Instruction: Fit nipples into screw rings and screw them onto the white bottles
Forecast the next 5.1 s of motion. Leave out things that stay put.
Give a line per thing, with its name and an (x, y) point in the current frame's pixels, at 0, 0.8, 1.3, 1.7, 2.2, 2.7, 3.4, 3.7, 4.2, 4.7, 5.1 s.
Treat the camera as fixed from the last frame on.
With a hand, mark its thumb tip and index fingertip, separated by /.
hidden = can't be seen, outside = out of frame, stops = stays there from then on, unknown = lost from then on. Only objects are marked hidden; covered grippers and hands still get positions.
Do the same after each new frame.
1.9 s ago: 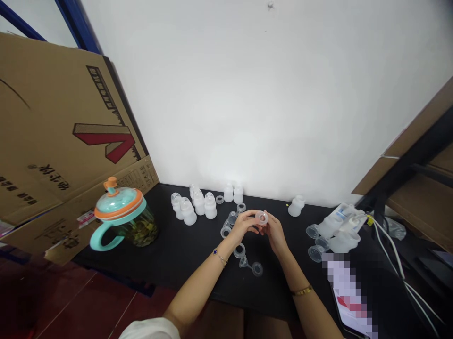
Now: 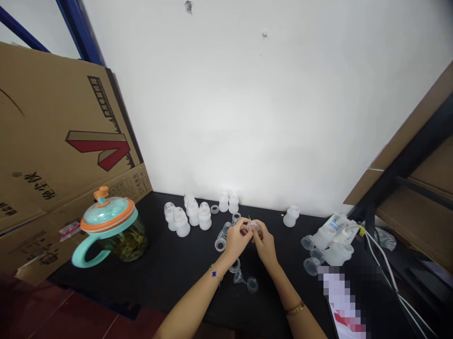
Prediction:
left hand: (252, 229)/(252, 225) (250, 229)/(253, 220) (249, 228)/(253, 218) (250, 228)/(253, 222) (252, 228)/(252, 232) (250, 230)/(248, 235) stops
right hand: (253, 228)/(252, 222) (253, 228)/(251, 231) (253, 228)/(252, 235) (252, 228)/(252, 235) (253, 228)/(257, 239) (252, 228)/(253, 238) (253, 228)/(253, 238) (254, 227)/(252, 223) (253, 228)/(252, 228) (253, 228)/(252, 235) (253, 228)/(254, 237)

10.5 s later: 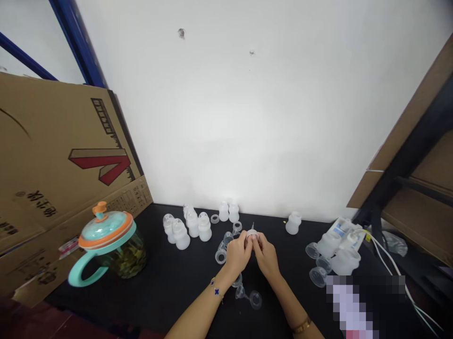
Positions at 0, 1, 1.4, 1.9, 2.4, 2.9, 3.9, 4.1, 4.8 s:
left hand: (249, 236)/(249, 240) (250, 236)/(249, 242) (248, 235)/(248, 241) (248, 233)/(249, 231) (252, 234)/(250, 230) stops
right hand: (254, 237)/(251, 241) (254, 237)/(252, 237) (254, 237)/(251, 239) (254, 237)/(248, 234) (255, 236)/(249, 233) (255, 236)/(249, 232) (252, 237)/(249, 236) (252, 238)/(248, 237) (253, 237)/(251, 234)

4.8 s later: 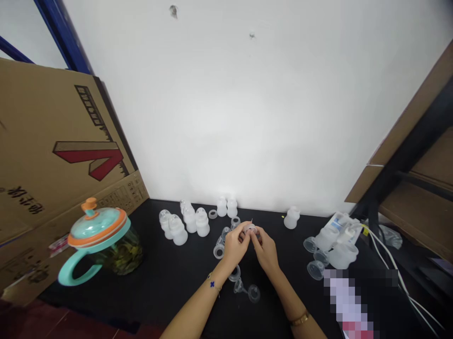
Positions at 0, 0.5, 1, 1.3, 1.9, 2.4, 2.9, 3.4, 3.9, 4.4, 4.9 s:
clear plastic screw ring with nipple: (250, 228) (251, 228) (249, 230) (251, 233) (252, 234) (253, 234) (254, 234) (253, 235) (254, 238) stops
left hand: (249, 231)/(251, 223) (250, 231)/(251, 224) (249, 228)/(246, 225) (252, 229)/(250, 226) (256, 232)/(257, 227) (258, 233)/(258, 229) (260, 237)/(257, 228) (259, 239)/(259, 231) stops
right hand: (252, 232)/(250, 230) (252, 232)/(250, 231) (256, 226)/(251, 227) (256, 227)/(251, 233) (254, 229)/(249, 235) (253, 230)/(251, 238) (253, 231)/(252, 238) (253, 233)/(253, 239) (253, 233)/(253, 242) stops

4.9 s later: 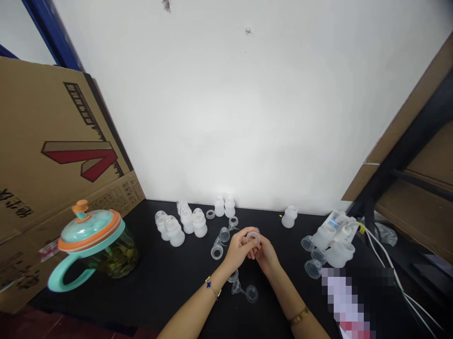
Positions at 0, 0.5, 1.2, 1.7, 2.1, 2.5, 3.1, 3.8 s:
left hand: (259, 239)/(259, 233) (258, 239)/(259, 233) (259, 239)/(259, 233) (258, 240)/(259, 232) (257, 240)/(258, 231) (256, 236)/(258, 231) (253, 233)/(254, 231) (252, 235)/(254, 233)

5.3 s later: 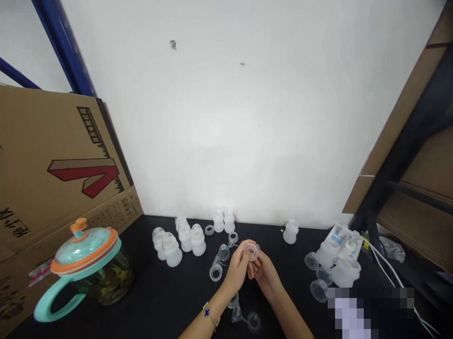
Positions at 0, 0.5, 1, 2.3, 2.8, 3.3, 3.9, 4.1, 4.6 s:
left hand: (252, 247)/(256, 244) (252, 248)/(254, 244) (252, 247)/(255, 245) (251, 247)/(257, 246) (244, 245)/(247, 238) (247, 246)/(250, 241) stops
right hand: (251, 245)/(253, 259) (253, 243)/(256, 264) (252, 246)/(255, 264) (252, 246)/(249, 255) (252, 244)/(249, 239) (249, 248)/(246, 242) stops

